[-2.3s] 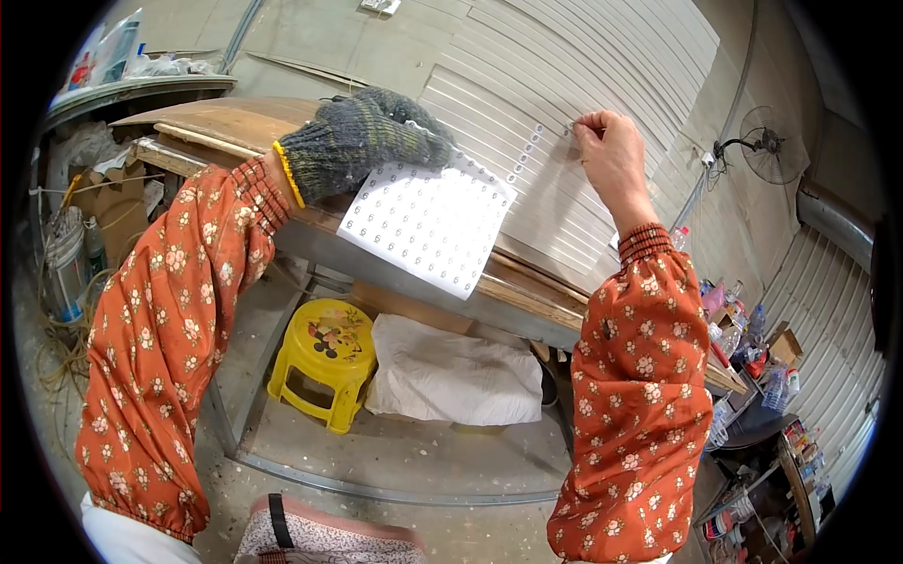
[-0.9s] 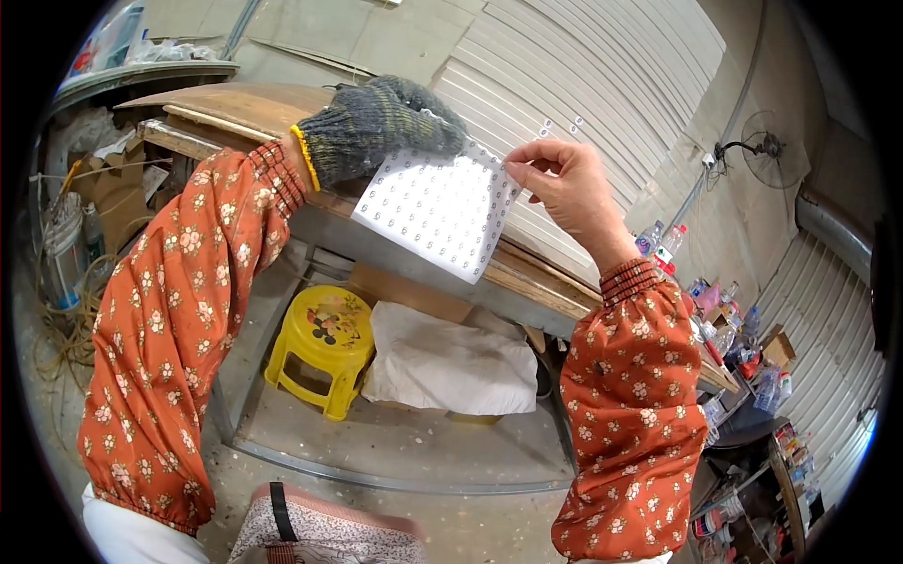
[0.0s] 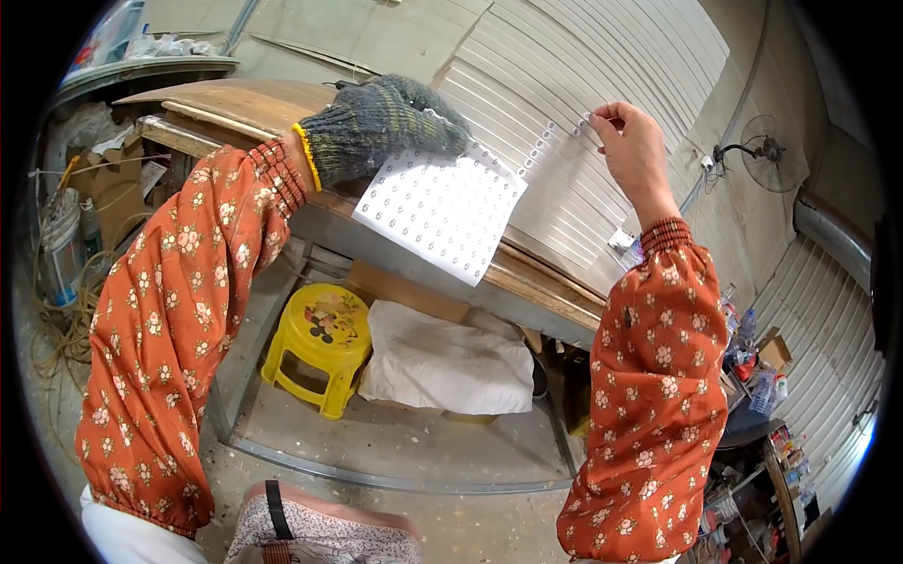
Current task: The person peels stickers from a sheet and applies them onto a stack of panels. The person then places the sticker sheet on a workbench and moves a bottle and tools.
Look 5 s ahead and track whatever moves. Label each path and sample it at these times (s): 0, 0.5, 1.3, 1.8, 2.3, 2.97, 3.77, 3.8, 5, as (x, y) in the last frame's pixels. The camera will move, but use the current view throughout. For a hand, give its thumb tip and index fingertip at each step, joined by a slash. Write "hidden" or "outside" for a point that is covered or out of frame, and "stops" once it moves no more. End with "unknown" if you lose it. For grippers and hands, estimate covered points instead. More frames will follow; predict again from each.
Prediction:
white sticker sheet: (442, 211) (443, 213) (444, 215) (444, 215) (445, 214) (453, 222) (456, 299) (457, 300) (605, 376)
left hand: (451, 146)/(458, 136) (461, 144)/(466, 138) (460, 147)/(466, 139) (460, 145)/(466, 139) (458, 145)/(466, 140) (471, 155)/(481, 145) (440, 265)/(440, 257) (442, 271)/(440, 264) (597, 317)/(594, 313)
right hand: (595, 118)/(596, 119) (600, 121)/(600, 121) (601, 118)/(600, 120) (600, 117)/(600, 117) (598, 116)/(599, 116) (606, 115)/(634, 146) (571, 364)/(574, 350) (573, 360)/(574, 347) (634, 337)/(645, 321)

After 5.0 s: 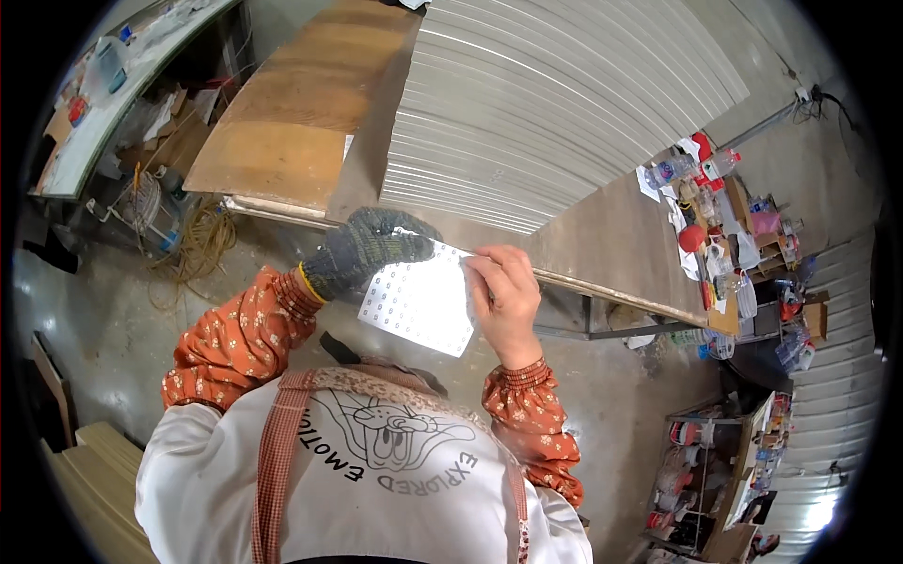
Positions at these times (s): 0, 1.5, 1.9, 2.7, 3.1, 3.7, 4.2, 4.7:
white sticker sheet: (419, 295) (404, 261) (406, 261) (406, 273) (419, 269) (442, 268) (442, 265) (430, 264)
left hand: (422, 255)/(434, 247) (376, 234)/(387, 228) (376, 236)/(386, 232) (379, 248)/(386, 242) (399, 243)/(404, 233) (425, 239)/(437, 228) (422, 239)/(431, 227) (412, 233)/(419, 226)
right hand: (473, 269)/(474, 261) (498, 153)/(502, 150) (499, 153)/(503, 150) (501, 152)/(506, 146) (515, 150)/(537, 149) (471, 229)/(471, 221) (510, 178)/(513, 174) (514, 146)/(516, 141)

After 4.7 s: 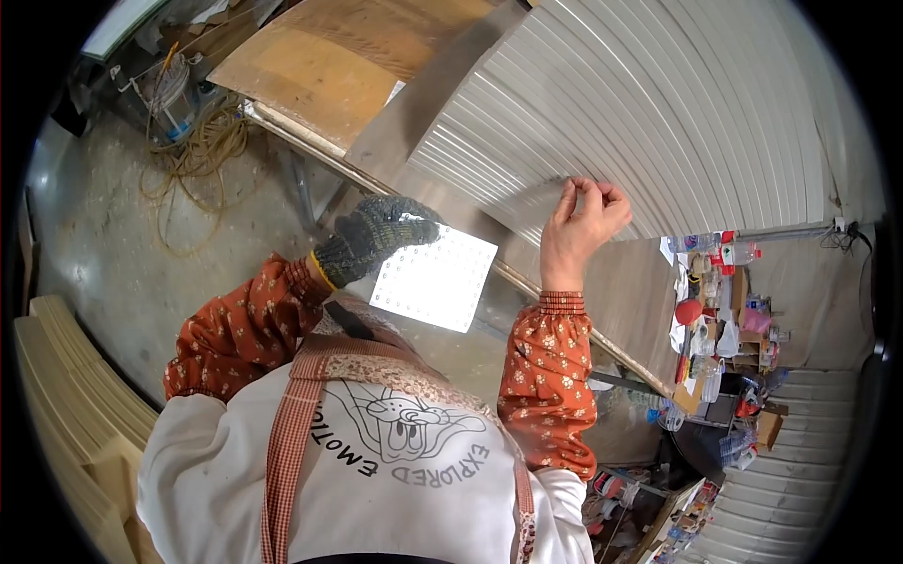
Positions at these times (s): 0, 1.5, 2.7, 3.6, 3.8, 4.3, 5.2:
white sticker sheet: (435, 275) (451, 270) (458, 274) (448, 268) stops
left hand: (427, 235)/(437, 229) (435, 236)/(452, 228) (443, 236)/(455, 225) (434, 231)/(444, 220) stops
right hand: (571, 185)/(576, 181) (526, 215)/(531, 205) (583, 196)/(589, 196) (586, 181)/(591, 180) (586, 182)/(591, 180) stops

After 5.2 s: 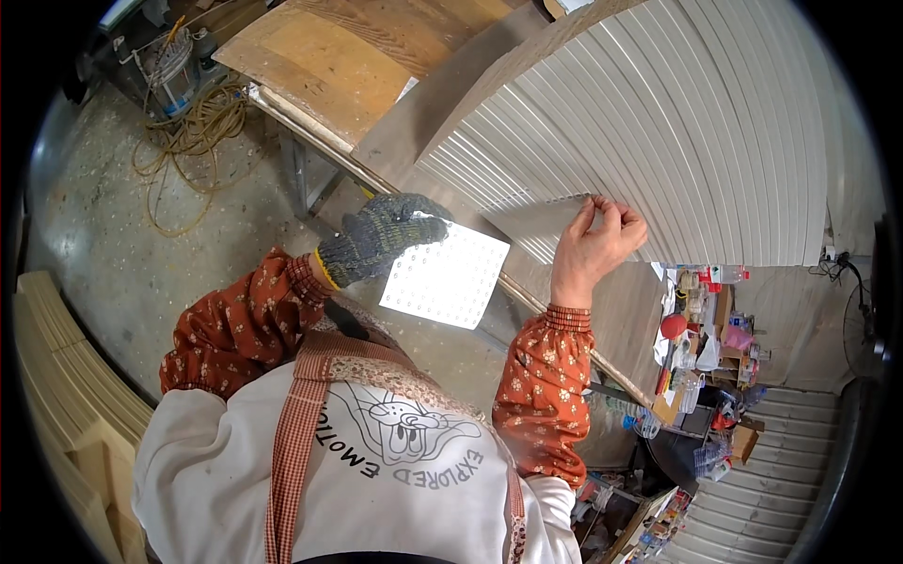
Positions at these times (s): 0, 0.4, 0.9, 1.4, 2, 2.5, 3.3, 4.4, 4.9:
white sticker sheet: (446, 271) (458, 282) (460, 289) (457, 287) (463, 285) (457, 273) (456, 268) (462, 281) (471, 281)
left hand: (441, 233)/(449, 223) (453, 248)/(466, 232) (457, 254)/(475, 236) (440, 245)/(463, 236) (442, 245)/(457, 235) (437, 231)/(447, 222) (440, 227)/(448, 222) (447, 242)/(466, 233) (453, 238)/(467, 230)
right hand: (589, 201)/(597, 202) (598, 201)/(617, 219) (498, 256)/(499, 244) (496, 252)/(497, 243) (589, 214)/(596, 213) (595, 198)/(600, 193) (595, 196)/(602, 192) (494, 245)/(499, 237) (582, 218)/(590, 218)

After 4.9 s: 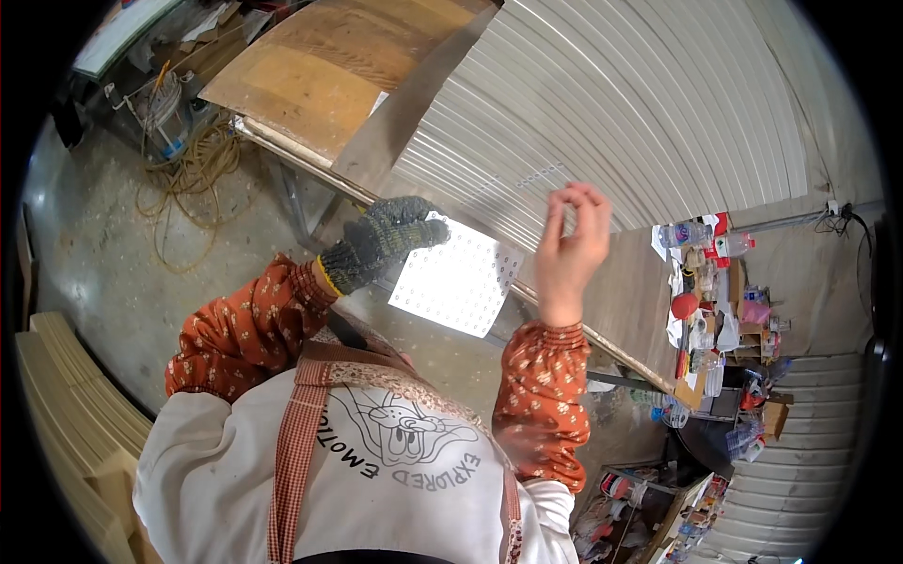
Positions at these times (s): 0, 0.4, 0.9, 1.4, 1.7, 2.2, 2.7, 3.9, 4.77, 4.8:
right hand: (554, 199)/(562, 197) (577, 174)/(584, 173) (579, 174)/(587, 173) (579, 175)/(584, 173) (578, 178)/(583, 175) (579, 174)/(584, 172) (576, 173)/(586, 173) (468, 231)/(469, 223) (589, 172)/(594, 172) (589, 172)/(594, 171)

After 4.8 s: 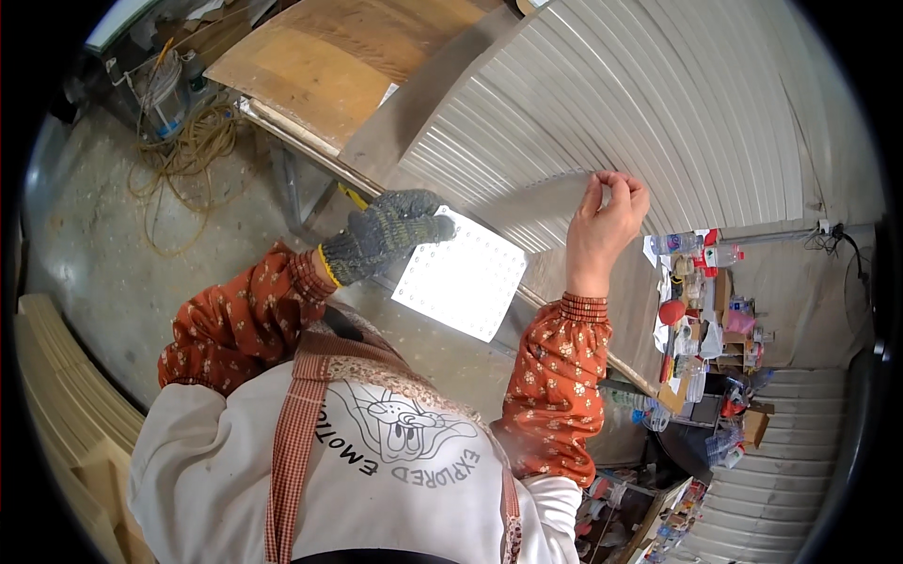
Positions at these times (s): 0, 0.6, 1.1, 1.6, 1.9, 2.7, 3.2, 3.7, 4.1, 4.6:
white sticker sheet: (459, 274) (455, 267) (457, 268) (457, 267) (461, 266) (450, 261) (409, 216) (362, 155) stops
left hand: (444, 234)/(452, 222) (442, 230)/(449, 220) (431, 237)/(451, 222) (440, 230)/(447, 218) (445, 229)/(451, 217) (431, 224)/(439, 216) (372, 186)/(388, 176) (365, 115)/(370, 113) stops

